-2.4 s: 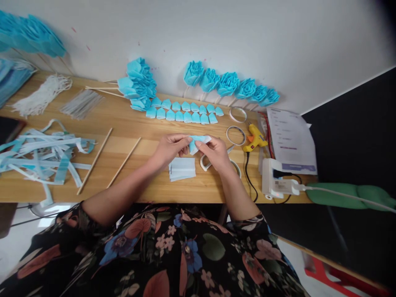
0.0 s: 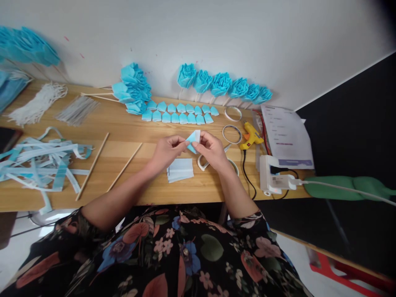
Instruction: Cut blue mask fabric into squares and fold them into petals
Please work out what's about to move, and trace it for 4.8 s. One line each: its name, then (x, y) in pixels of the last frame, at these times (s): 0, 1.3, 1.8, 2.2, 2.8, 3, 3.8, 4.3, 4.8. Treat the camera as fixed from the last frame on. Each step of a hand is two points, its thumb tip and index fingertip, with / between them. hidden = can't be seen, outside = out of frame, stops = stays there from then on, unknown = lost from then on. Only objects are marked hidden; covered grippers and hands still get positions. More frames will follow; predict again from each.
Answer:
left hand: (190, 141)/(186, 148) (188, 138)/(185, 152) (185, 139)/(181, 151) (187, 141)/(183, 152) (186, 138)/(182, 149) (186, 137)/(182, 148) (187, 140)/(181, 151) (188, 141)/(181, 151) (183, 133)/(182, 143)
right hand: (192, 143)/(192, 139) (193, 142)/(192, 137) (196, 138)/(191, 133) (194, 141)/(192, 130) (197, 137)/(198, 138) (192, 142)/(194, 143) (194, 141)/(196, 144) (195, 138)/(193, 141) (195, 138)/(198, 144)

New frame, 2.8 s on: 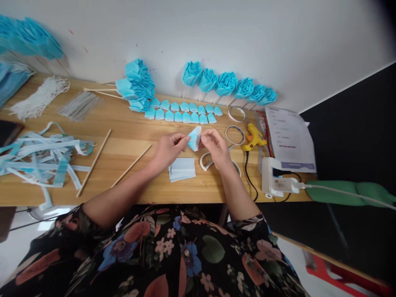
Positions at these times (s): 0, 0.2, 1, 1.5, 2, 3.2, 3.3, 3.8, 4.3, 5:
right hand: (201, 137)/(201, 138) (196, 141)/(197, 142) (197, 141)/(199, 144) (199, 137)/(196, 141) (199, 137)/(201, 144) (196, 141)/(198, 147) (195, 141)/(198, 147) (194, 144)/(195, 146) (195, 142)/(198, 148) (196, 140)/(200, 147)

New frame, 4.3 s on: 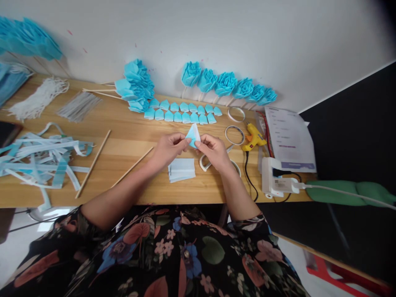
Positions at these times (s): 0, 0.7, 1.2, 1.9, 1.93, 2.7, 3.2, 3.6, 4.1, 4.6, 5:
left hand: (192, 139)/(186, 148) (191, 138)/(188, 145) (189, 139)/(187, 146) (190, 135)/(187, 148) (190, 136)/(187, 148) (197, 142)/(189, 149) (195, 142)/(187, 149) (191, 141)/(187, 146) (188, 140)/(185, 143) stops
right hand: (194, 142)/(198, 148) (196, 141)/(200, 148) (194, 142)/(200, 148) (196, 141)/(203, 149) (196, 141)/(203, 149) (198, 140)/(206, 149) (198, 141)/(206, 149) (196, 141)/(204, 148) (195, 138)/(201, 147) (193, 133)/(199, 142) (194, 137)/(199, 145)

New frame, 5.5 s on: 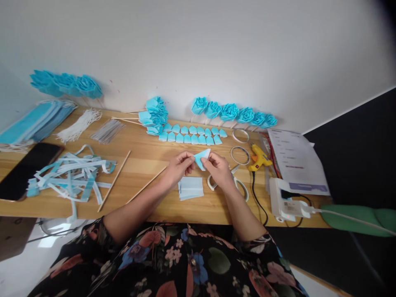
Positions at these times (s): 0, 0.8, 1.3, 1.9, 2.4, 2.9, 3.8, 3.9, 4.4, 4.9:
left hand: (196, 158)/(193, 163) (200, 160)/(195, 164) (199, 158)/(193, 165) (197, 155)/(192, 163) (198, 156)/(191, 164) (199, 157)/(192, 165) (199, 161)/(192, 166) (200, 163)/(193, 168) (202, 164)/(195, 169) (204, 161)/(195, 168)
right hand: (202, 159)/(206, 166) (200, 160)/(206, 167) (200, 159)/(204, 166) (207, 157)/(204, 149) (199, 163)/(196, 163) (199, 160)/(201, 159) (200, 161)/(198, 159) (200, 161)/(199, 159) (201, 160)/(198, 160) (205, 160)/(195, 159)

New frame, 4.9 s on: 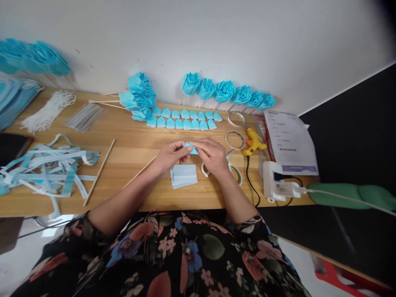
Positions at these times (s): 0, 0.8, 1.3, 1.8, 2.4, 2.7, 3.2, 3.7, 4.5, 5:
right hand: (198, 146)/(187, 145) (198, 141)/(195, 151) (193, 146)/(196, 151) (231, 127)/(223, 129) (227, 151)/(224, 150) (224, 149)/(221, 149) (229, 147)/(225, 147) (203, 156)/(199, 153) (200, 157)/(195, 155) (200, 157)/(194, 155)

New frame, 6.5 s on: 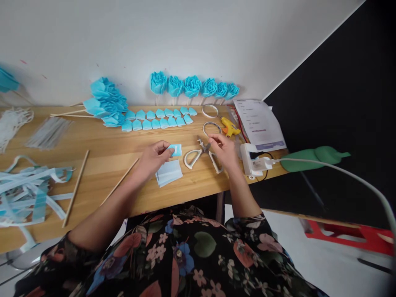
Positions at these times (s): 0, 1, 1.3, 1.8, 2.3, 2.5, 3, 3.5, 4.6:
blue mask fabric square: (175, 150) (175, 149) (175, 148) (176, 149) (176, 150) (175, 150) (175, 151) (166, 136) (171, 141)
right hand: (211, 139)/(207, 137) (207, 144)/(205, 146) (208, 143)/(206, 143) (188, 152)/(181, 150) (186, 154)/(178, 150) (184, 155)/(177, 152) (183, 148)/(178, 138) (169, 139)/(165, 127) (174, 140)/(169, 130)

